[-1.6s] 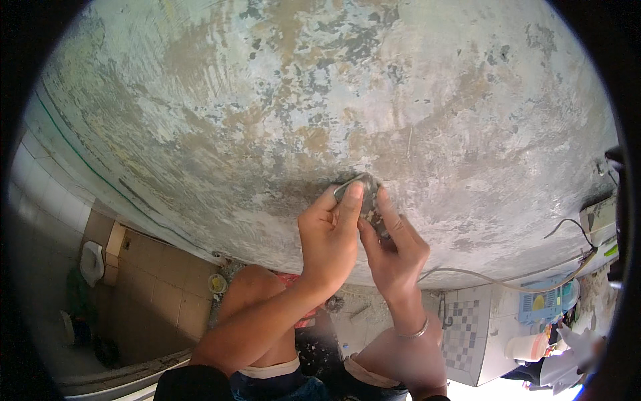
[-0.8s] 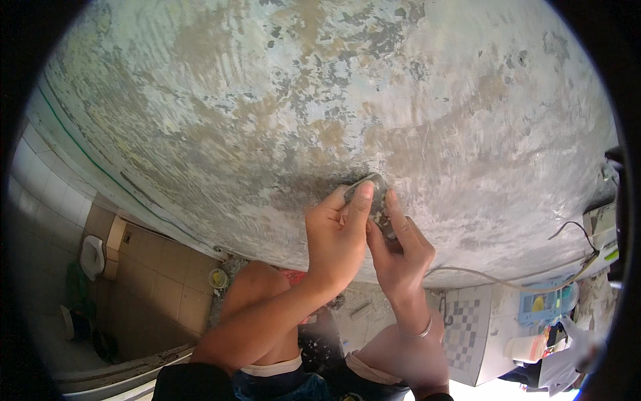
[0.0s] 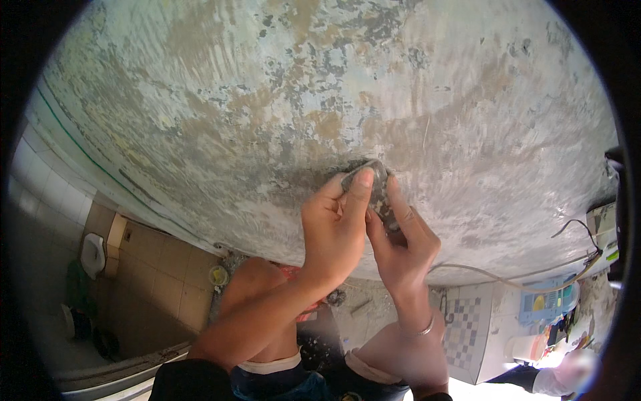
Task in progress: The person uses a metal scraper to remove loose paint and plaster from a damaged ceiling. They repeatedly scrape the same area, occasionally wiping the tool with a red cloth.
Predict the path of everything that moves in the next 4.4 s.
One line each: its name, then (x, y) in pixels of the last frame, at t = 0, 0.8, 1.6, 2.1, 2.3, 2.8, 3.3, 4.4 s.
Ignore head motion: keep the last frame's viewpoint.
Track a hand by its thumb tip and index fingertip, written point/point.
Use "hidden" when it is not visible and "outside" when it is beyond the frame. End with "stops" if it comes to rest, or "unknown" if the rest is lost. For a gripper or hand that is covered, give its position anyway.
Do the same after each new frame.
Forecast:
metal paint scraper: (379, 194) (377, 194) (380, 186) (381, 189) (381, 190) (379, 195) (382, 194) (398, 200)
left hand: (366, 174)/(365, 209) (367, 169)/(367, 202) (366, 165)/(365, 203) (369, 167)/(362, 207) (368, 167)/(362, 207) (370, 175)/(376, 201) (372, 174)/(371, 206) (388, 183)/(388, 210)
right hand: (367, 217)/(392, 178) (368, 215)/(392, 174) (368, 213)/(394, 172) (371, 214)/(396, 174) (371, 213)/(397, 173) (370, 216)/(393, 181) (372, 217)/(397, 180) (383, 220)/(410, 186)

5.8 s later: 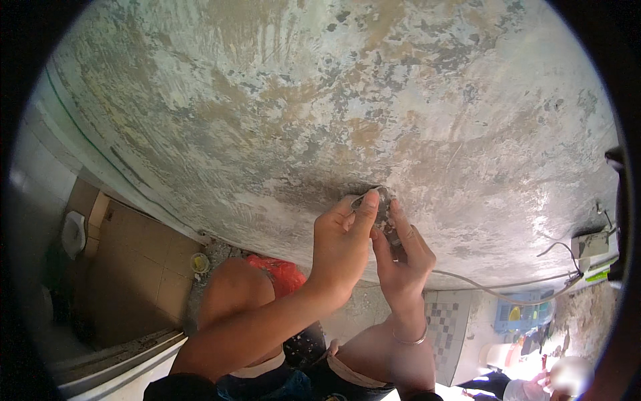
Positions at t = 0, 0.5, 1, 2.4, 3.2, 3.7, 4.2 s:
left hand: (370, 195)/(378, 221) (366, 183)/(367, 220) (365, 184)/(371, 215) (365, 185)/(369, 218) (365, 187)/(369, 217) (366, 182)/(371, 214) (366, 181)/(367, 215)

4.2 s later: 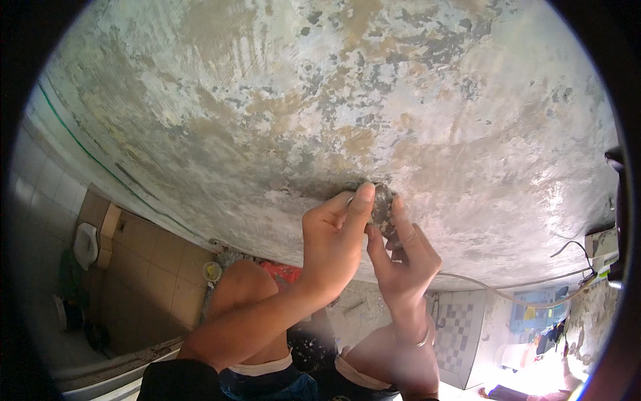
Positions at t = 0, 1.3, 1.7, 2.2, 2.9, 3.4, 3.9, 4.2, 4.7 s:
metal paint scraper: (382, 211) (369, 208) (366, 204) (368, 204) (368, 201) (366, 203) (363, 208) (369, 210) (370, 209)
left hand: (367, 190)/(370, 224) (362, 194)/(365, 219) (363, 193)/(364, 218) (363, 192)/(362, 221) (362, 189)/(365, 216) (362, 189)/(361, 218) (353, 185)/(367, 213) (363, 193)/(375, 224) (363, 195)/(374, 227)
right hand: (371, 233)/(395, 198) (374, 212)/(361, 218) (373, 209)/(360, 212) (374, 206)/(361, 219) (376, 204)/(364, 223) (372, 204)/(363, 226) (362, 224)/(344, 249) (361, 225)/(346, 242) (362, 224)/(347, 240)

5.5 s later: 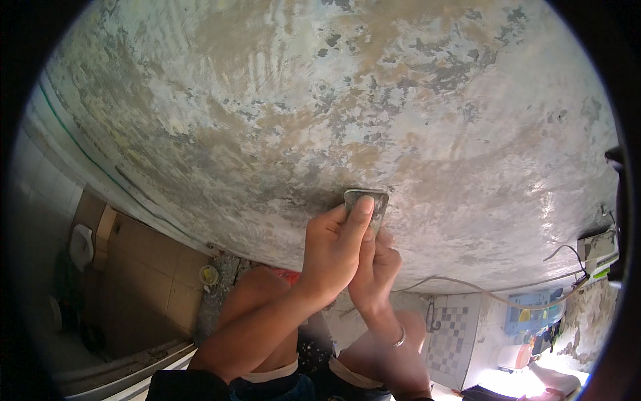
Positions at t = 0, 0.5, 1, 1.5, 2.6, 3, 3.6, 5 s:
metal paint scraper: (373, 217) (376, 216) (377, 213) (376, 210) (380, 216) (386, 210) (386, 213) (383, 202)
left hand: (368, 202)/(377, 230) (372, 199)/(378, 231) (372, 198)/(374, 233) (368, 195)/(368, 234) (377, 196)/(373, 235) (381, 196)/(378, 235) (383, 200)/(378, 238) (379, 180)/(393, 208)
right hand: (364, 230)/(346, 249) (369, 228)/(350, 247) (370, 228)/(348, 246) (367, 227)/(348, 246) (372, 226)/(351, 247) (375, 226)/(353, 247) (378, 227)/(356, 248) (375, 226)/(399, 188)

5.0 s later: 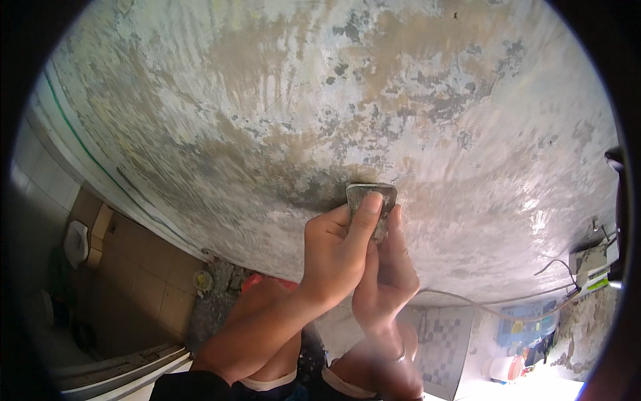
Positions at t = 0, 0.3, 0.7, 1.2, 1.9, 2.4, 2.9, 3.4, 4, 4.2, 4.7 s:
metal paint scraper: (378, 218) (379, 214) (385, 211) (386, 204) (395, 205) (394, 202) (393, 203) (379, 232) (371, 227) (371, 222) (370, 217)
left hand: (374, 197)/(387, 224) (375, 196)/(387, 223) (379, 194)/(392, 220) (379, 188)/(385, 225) (392, 189)/(396, 223) (392, 185)/(395, 225) (389, 181)/(389, 224) (370, 216)/(380, 246) (364, 216)/(381, 232) (364, 214)/(379, 232) (364, 211)/(380, 232)
right hand: (369, 240)/(393, 205) (368, 241)/(394, 205) (372, 238)/(398, 202) (374, 235)/(400, 198) (379, 235)/(409, 198) (380, 235)/(408, 197) (380, 229)/(410, 192) (369, 254)/(396, 219) (364, 248)/(385, 214) (364, 243)/(385, 210) (363, 241)/(384, 205)

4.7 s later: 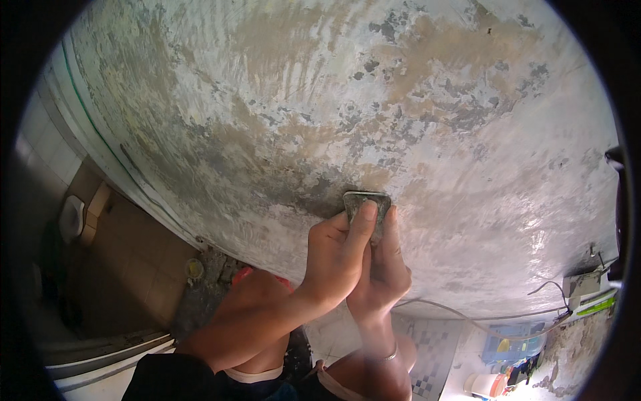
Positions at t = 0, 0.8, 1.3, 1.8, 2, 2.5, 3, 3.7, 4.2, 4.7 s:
right hand: (364, 244)/(389, 210) (361, 243)/(388, 208) (358, 243)/(385, 209) (366, 241)/(393, 207) (365, 243)/(393, 209) (369, 244)/(398, 210) (371, 247)/(399, 212) (374, 239)/(404, 204) stops

